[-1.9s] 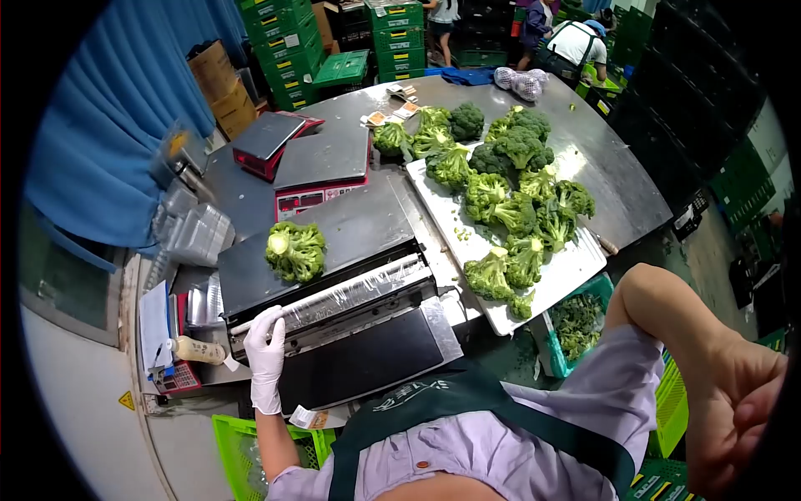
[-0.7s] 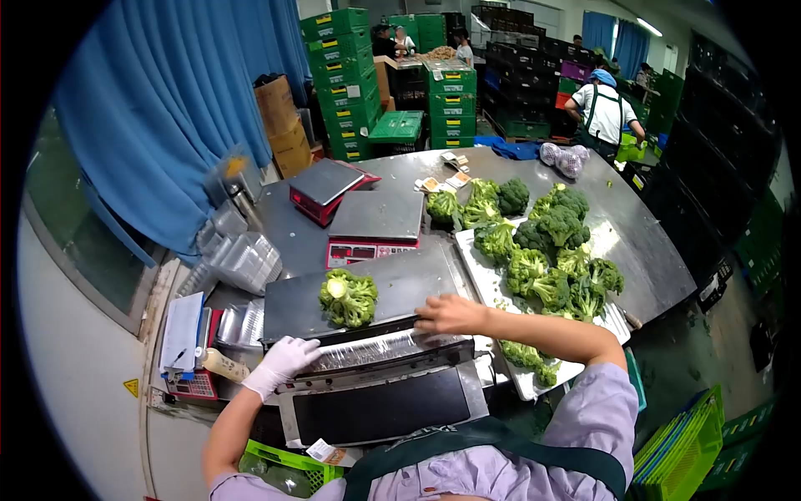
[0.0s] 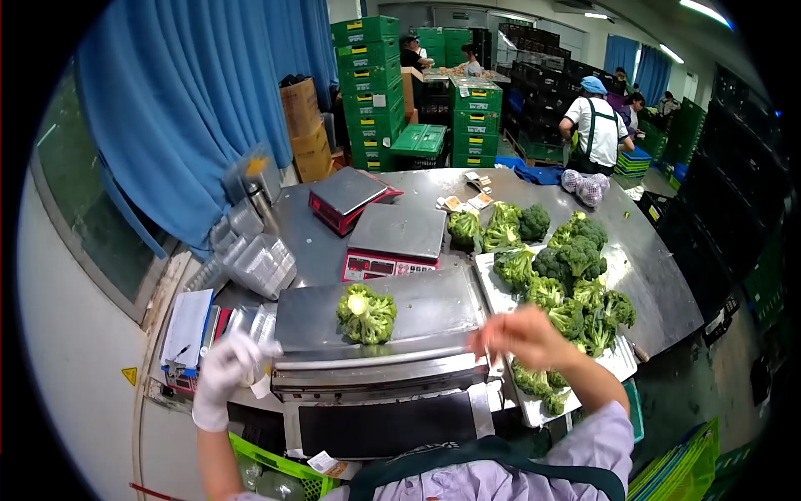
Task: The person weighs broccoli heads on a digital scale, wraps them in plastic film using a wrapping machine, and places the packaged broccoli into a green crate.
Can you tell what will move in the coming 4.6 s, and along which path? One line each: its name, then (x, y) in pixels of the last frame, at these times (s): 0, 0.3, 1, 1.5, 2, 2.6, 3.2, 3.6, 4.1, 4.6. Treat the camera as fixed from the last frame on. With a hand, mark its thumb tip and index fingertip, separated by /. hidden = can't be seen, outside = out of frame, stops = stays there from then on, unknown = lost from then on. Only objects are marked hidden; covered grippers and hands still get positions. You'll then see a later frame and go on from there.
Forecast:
broccoli head: (367, 314) (367, 314) (370, 335) (400, 448) (399, 451) (411, 449) (419, 493) outside (426, 482) (394, 477)
clear plastic film sheet: (373, 347) (354, 289) (371, 341) (370, 430) (388, 430) (395, 428) (413, 479) (405, 497) (425, 482) (394, 477)
left hand: (261, 358)/(261, 367) (316, 295)/(316, 289) (371, 364)/(349, 322) (378, 438)/(395, 449) (357, 461)/(375, 483) (361, 417)/(359, 424) (416, 470)/(417, 461) (407, 465)/(416, 459) (343, 451)/(361, 438) (368, 476)/(373, 458)
right hand: (481, 340)/(470, 342) (386, 297)/(395, 253) (398, 368)/(397, 312) (407, 427)/(420, 449) (443, 448)/(460, 450) (437, 412)/(451, 419) (421, 456)/(438, 451) (336, 491)/(349, 481) (377, 463)/(383, 484) (414, 432)/(397, 447)

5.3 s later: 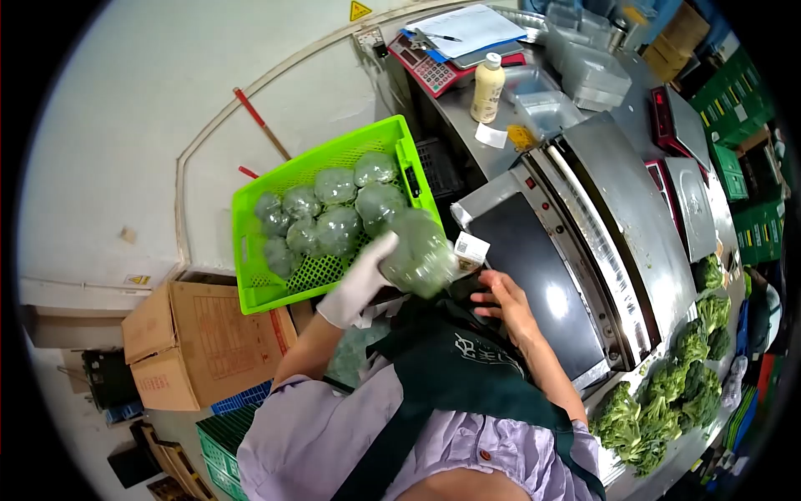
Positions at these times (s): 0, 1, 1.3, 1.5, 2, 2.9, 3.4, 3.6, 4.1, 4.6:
broccoli head: (417, 253) (394, 237) (398, 242) (398, 242) (446, 220) hidden hidden hidden hidden hidden
clear plastic film sheet: (417, 253) (394, 237) (398, 242) (398, 242) (446, 220) hidden hidden hidden hidden hidden
left hand: (395, 236)/(417, 232) (374, 219)/(390, 220) (379, 219)/(391, 223) (380, 217)/(388, 225) (409, 165)/(444, 180) (727, 432)/(695, 431) unknown
right hand: (496, 275)/(483, 275) (466, 298)/(459, 304) (472, 301)/(464, 308) (477, 301)/(469, 308) (491, 305)/(483, 310) (554, 364)/(544, 361) (591, 401)/(584, 397) (622, 420)/(619, 417) (634, 453)/(634, 455) (638, 441)/(636, 443)

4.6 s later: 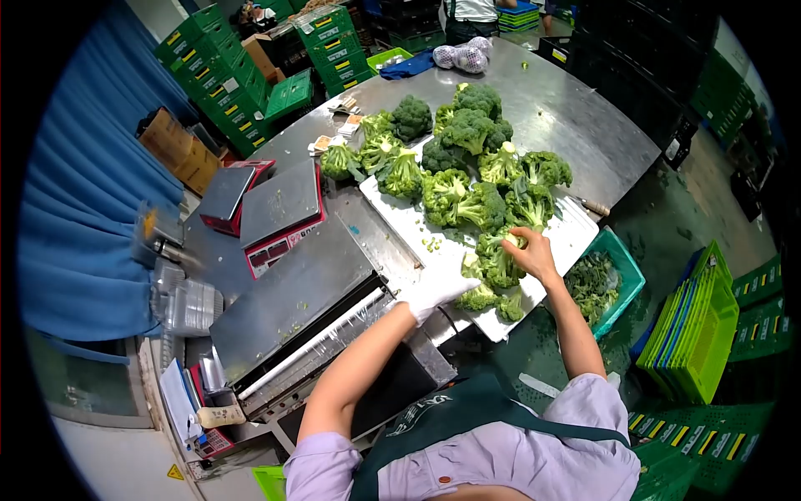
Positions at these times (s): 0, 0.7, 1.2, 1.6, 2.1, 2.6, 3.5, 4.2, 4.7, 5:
broccoli head with long pale stalk: (474, 287) (377, 238) (285, 282) (282, 284) stops
broccoli head with broad crown: (482, 207) (482, 207) (482, 207) (482, 207) (482, 207) (478, 209) (394, 268) (376, 272) (380, 273) (392, 274)
leafy broccoli head: (529, 207) (529, 207) (530, 205) (543, 197) (533, 217) stops
left hand: (474, 281)/(466, 254) (370, 252)/(355, 225) (278, 286)/(267, 274) (272, 289)/(263, 277) (273, 289)/(263, 276) (270, 281)/(254, 266) (394, 287)/(381, 258) (385, 295)/(348, 269) (374, 294)/(378, 262) (389, 291)/(399, 260)
right hand: (502, 243)/(511, 233) (531, 231)/(537, 227) (532, 219)/(543, 215) (561, 200)/(567, 202) (495, 217)/(511, 193) (486, 208)/(489, 190) (423, 268)/(444, 252) (415, 276)/(422, 270) (426, 273)/(431, 261) (415, 283)/(427, 264)

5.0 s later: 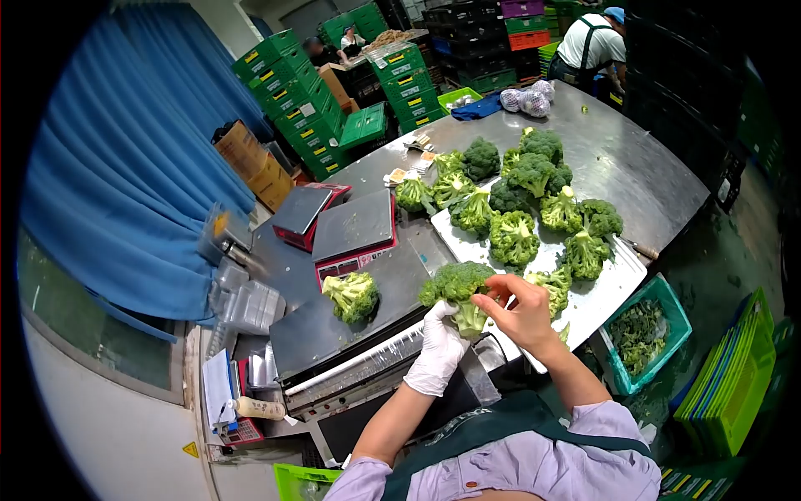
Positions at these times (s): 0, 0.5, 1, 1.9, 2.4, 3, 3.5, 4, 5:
broccoli head with broad crown: (458, 293) (459, 292) (462, 292) (466, 290) (470, 289) (459, 281) (460, 281) (449, 283) (443, 273)
left hand: (453, 307)/(465, 283) (457, 316)/(449, 282) (457, 310)/(471, 283) (461, 303)/(476, 281) (466, 310)/(472, 278) (441, 290)/(454, 265) (435, 282)/(467, 267) (437, 294)/(447, 270) (417, 277)/(454, 261)
right hand: (477, 299)/(489, 285) (488, 304)/(494, 285) (488, 299)/(492, 283) (492, 293)/(495, 277) (495, 301)/(496, 269) (526, 286)/(522, 277) (516, 286)/(522, 279) (480, 285)/(487, 273) (484, 277)/(489, 266)

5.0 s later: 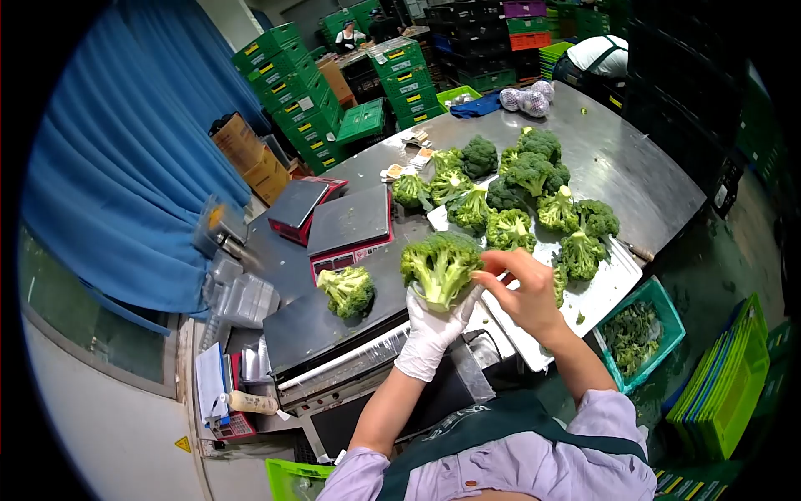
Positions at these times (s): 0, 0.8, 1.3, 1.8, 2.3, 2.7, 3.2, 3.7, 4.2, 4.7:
broccoli head with long pale stalk: (347, 289) (347, 289) (347, 289) (347, 289) (347, 289) (347, 289) (332, 309) (313, 328) (312, 333) (303, 343)
broccoli head with broad crown: (441, 268) (438, 266) (417, 245) (362, 205) (349, 214) (350, 215) (307, 251) (284, 289) (295, 297) (298, 295)
left hand: (414, 272)/(451, 257) (413, 272)/(454, 259) (417, 261)/(435, 253) (308, 294)/(317, 289) (289, 305)/(293, 303) (337, 285)/(324, 278) (322, 316)/(318, 298) (307, 322)/(294, 324) (303, 338)/(294, 334) (292, 358)/(285, 348)
right hand: (482, 273)/(488, 262) (529, 270)/(535, 262) (437, 271)/(449, 239) (371, 201)/(382, 202) (355, 215)/(368, 197) (358, 220)/(363, 195) (320, 252)/(314, 229) (299, 293)/(290, 268) (312, 299)/(304, 276) (315, 296)/(309, 273)

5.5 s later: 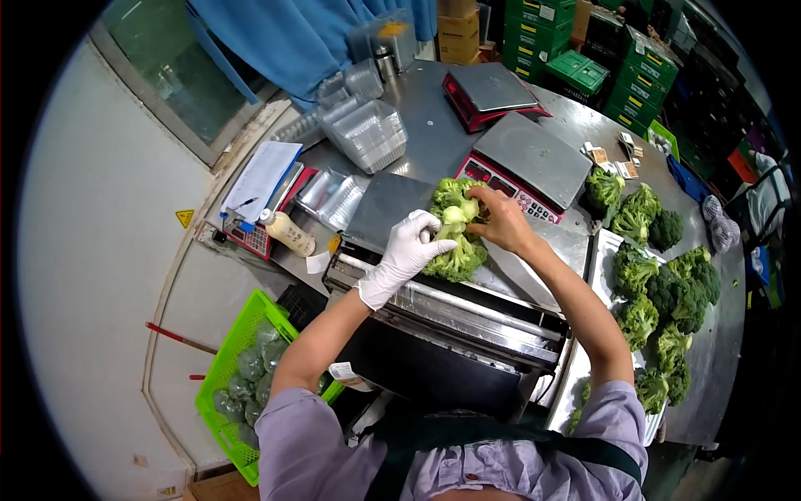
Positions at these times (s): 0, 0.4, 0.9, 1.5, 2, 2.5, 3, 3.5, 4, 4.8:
broccoli head with long pale stalk: (454, 250) (443, 253) (443, 251) (459, 259) (452, 253) (448, 249) (448, 249) (448, 249) (447, 255) (457, 294)
broccoli head with broad crown: (457, 203) (463, 206) (465, 205) (451, 204) (448, 203) (448, 206) (448, 206) (448, 206) (451, 211) (465, 262)
clear plastic film sheet: hidden hidden hidden hidden (432, 310) (431, 309) (417, 355) (438, 183) (449, 241) (458, 289)
left hand: (448, 245)/(435, 233) (423, 248)/(426, 232) (432, 259)/(425, 225) (450, 269)/(445, 227) (433, 253)/(427, 223) (364, 286)/(380, 282) (339, 327)/(329, 331) (384, 168)/(378, 150) (417, 276)/(418, 217) (427, 297)/(423, 288)
right hand: (472, 229)/(471, 194) (477, 231)/(479, 183) (482, 234)/(488, 184) (471, 231)/(468, 189) (467, 233)/(468, 187) (505, 332)/(498, 321) (512, 408)/(507, 404) (505, 146)/(506, 137) (471, 299)/(486, 227) (488, 315)/(501, 283)

